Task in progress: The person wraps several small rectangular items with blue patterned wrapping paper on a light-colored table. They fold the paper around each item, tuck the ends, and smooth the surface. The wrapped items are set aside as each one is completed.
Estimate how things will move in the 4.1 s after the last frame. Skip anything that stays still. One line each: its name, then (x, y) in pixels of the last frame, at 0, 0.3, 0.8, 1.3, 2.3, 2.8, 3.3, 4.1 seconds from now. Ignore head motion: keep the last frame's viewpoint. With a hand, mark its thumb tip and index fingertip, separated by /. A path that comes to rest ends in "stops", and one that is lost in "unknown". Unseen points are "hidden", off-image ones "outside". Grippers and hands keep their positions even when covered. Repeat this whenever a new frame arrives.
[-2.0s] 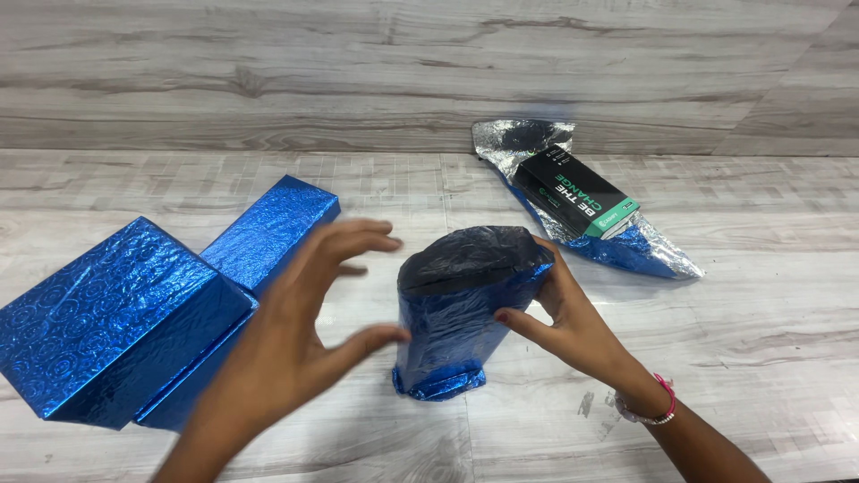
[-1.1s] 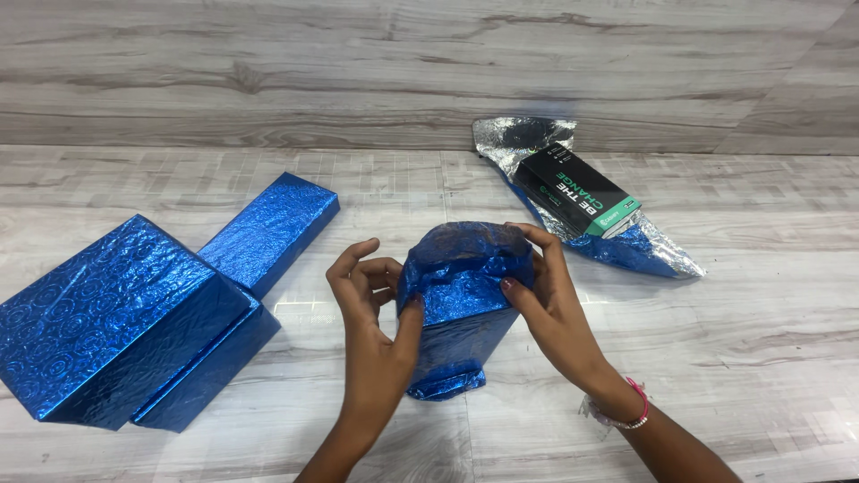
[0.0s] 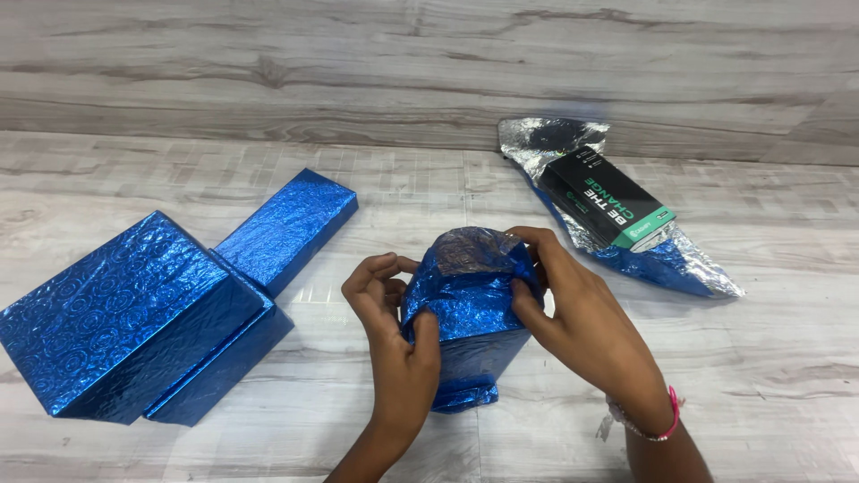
small box partly wrapped in blue foil paper: (468, 319) (468, 314) (476, 316) (476, 321) (465, 335) (460, 338) (464, 347) (459, 355)
left hand: (424, 318)/(390, 256) (422, 317)/(388, 255) (433, 328)/(401, 265) (430, 330)/(398, 266) (423, 332)/(401, 266) (419, 324)/(407, 255) (429, 316)/(401, 252) (426, 334)/(434, 303)
right hand: (509, 289)/(507, 236) (506, 288)/(515, 236) (516, 290)/(516, 239) (526, 339)/(541, 280) (490, 398)/(496, 298) (477, 391)/(490, 296) (472, 401)/(482, 302) (508, 357)/(490, 310)

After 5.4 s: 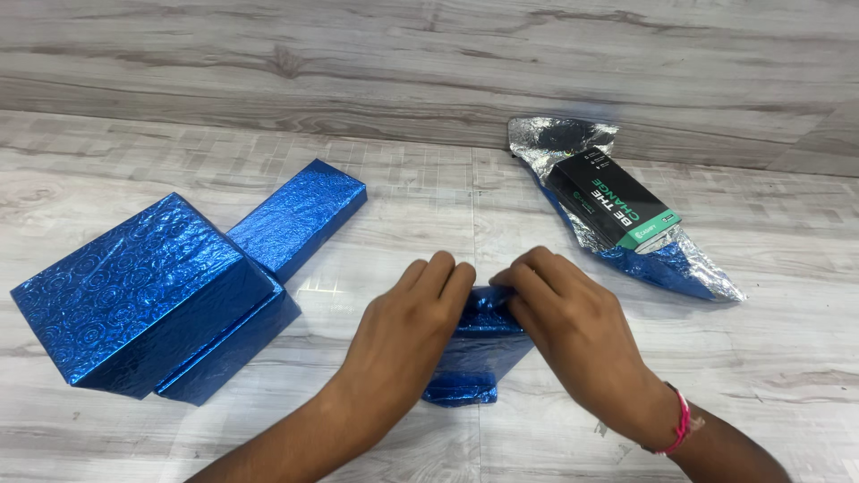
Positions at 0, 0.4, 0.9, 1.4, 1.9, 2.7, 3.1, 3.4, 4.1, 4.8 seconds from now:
left hand: (439, 318)/(458, 288) (435, 351)/(459, 309) (467, 340)/(459, 313) (446, 340)/(462, 318) (422, 339)/(464, 297) (450, 321)/(473, 304) (466, 320)/(464, 306) (456, 325)/(474, 301) (458, 341)/(470, 318) (474, 331)/(490, 302)
right hand: (511, 303)/(506, 287) (515, 329)/(504, 303) (504, 341)/(511, 311) (511, 341)/(508, 313) (516, 315)/(509, 300) (519, 311)/(517, 302) (501, 317)/(517, 302) (499, 312)/(504, 288) (522, 335)/(511, 313) (517, 334)/(515, 321)

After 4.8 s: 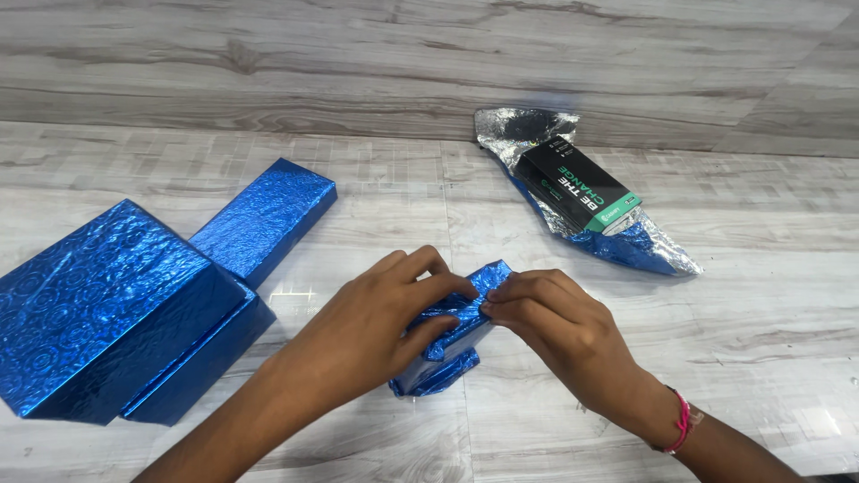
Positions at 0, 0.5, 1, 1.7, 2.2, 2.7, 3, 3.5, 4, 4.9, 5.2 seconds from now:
small box partly wrapped in blue foil paper: (450, 327) (461, 309) (429, 329) (475, 327) (460, 341) (454, 340) (462, 341) (465, 332) (470, 327) (472, 326) (469, 332)
left hand: (454, 325)/(469, 295) (437, 320)/(465, 290) (415, 333)/(446, 292) (452, 333)/(476, 308) (459, 350)/(481, 314) (460, 348)/(470, 317) (462, 355)/(477, 316) (461, 340)/(486, 305) (460, 335)/(487, 305) (458, 331)/(488, 298) (462, 351)/(496, 309)
right hand: (497, 325)/(494, 312) (621, 373)/(621, 345) outside/(666, 473) outside (501, 354)/(502, 335) (487, 345)/(490, 318) (484, 340)/(491, 303) (501, 379)/(493, 329) (490, 354)/(493, 342) (494, 358)/(489, 363) (489, 350)/(492, 325)

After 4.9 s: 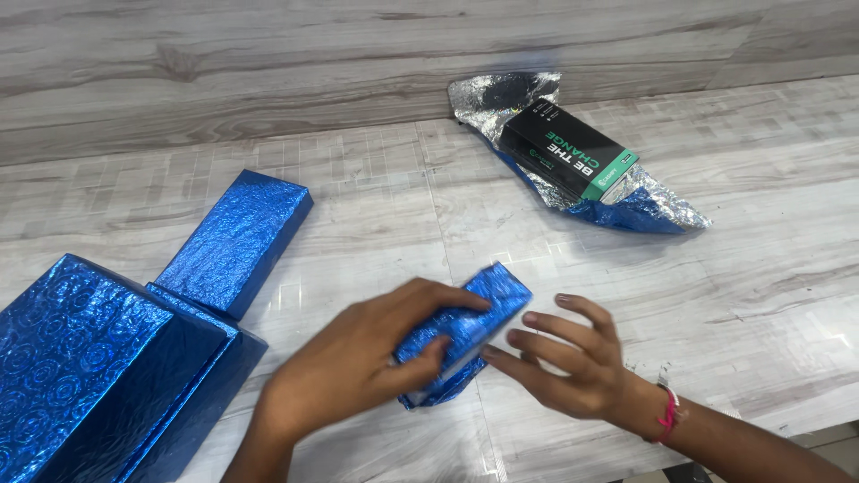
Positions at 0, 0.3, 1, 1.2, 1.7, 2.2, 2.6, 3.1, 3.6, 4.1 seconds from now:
small box partly wrapped in blue foil paper: (459, 333) (459, 337) (450, 334) (446, 325) (426, 325) (541, 302) (465, 306) (459, 335) (457, 341) (453, 334)
left hand: (444, 343)/(473, 297) (453, 364)/(484, 306) (443, 320)/(469, 287) (452, 355)/(453, 267) (396, 346)/(392, 241) (485, 371)/(478, 285) (426, 369)/(410, 290) (421, 375)/(409, 306) (402, 406)/(405, 342) (376, 379)/(354, 331)
right hand: (492, 354)/(486, 363) (484, 350)/(482, 326) (498, 354)/(491, 309) (521, 321)/(522, 259) (485, 367)/(474, 317) (525, 348)/(507, 284) (529, 354)/(517, 211) (521, 375)/(513, 298) (510, 379)/(499, 322) (537, 354)/(519, 287)

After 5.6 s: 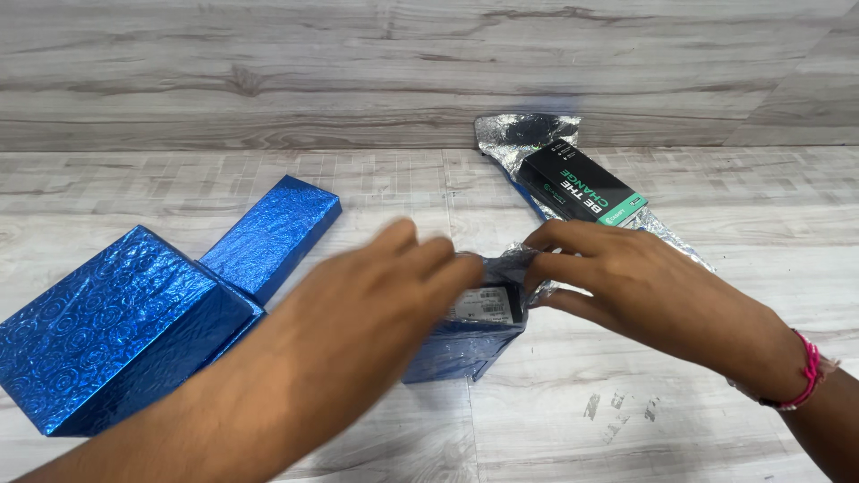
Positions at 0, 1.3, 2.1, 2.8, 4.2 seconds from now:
small box partly wrapped in blue foil paper: (467, 319) (463, 316) (464, 311) (459, 309) (433, 307)
left hand: (406, 321)/(455, 265) (361, 342)/(401, 306) (433, 366)/(370, 238) (430, 335)/(378, 256) (489, 381)/(388, 292)
right hand: (541, 311)/(533, 279) (538, 313)/(542, 281) (541, 319)/(529, 239) (536, 339)/(525, 265) (486, 331)/(476, 279)

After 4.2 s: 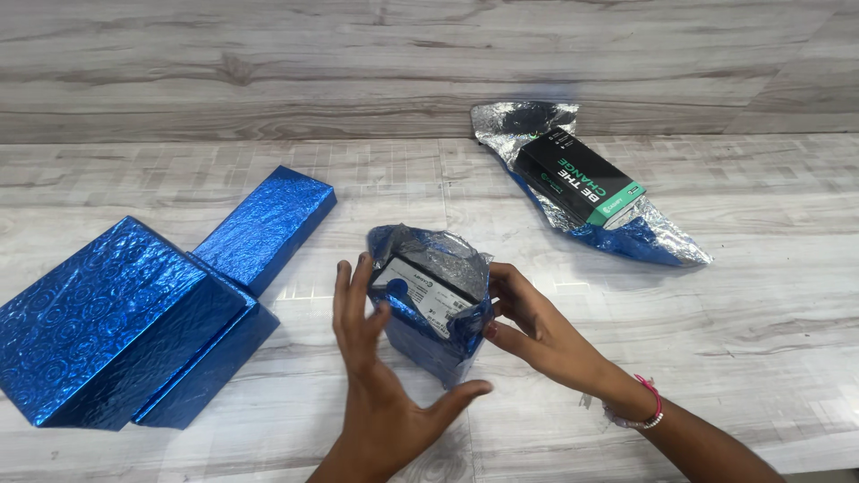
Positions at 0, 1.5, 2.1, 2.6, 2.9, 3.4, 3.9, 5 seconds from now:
left hand: (485, 384)/(379, 295) (429, 367)/(470, 332) (401, 362)/(424, 341) (403, 357)/(435, 332) (411, 351)/(426, 343) (455, 414)/(455, 338) (435, 383)/(423, 321) (363, 279)/(373, 248)
right hand: (483, 331)/(474, 277) (470, 317)/(452, 256) (457, 304)/(444, 251) (439, 303)/(427, 252) (434, 307)/(419, 261) (442, 303)/(430, 261) (461, 288)/(459, 227) (443, 352)/(430, 295)

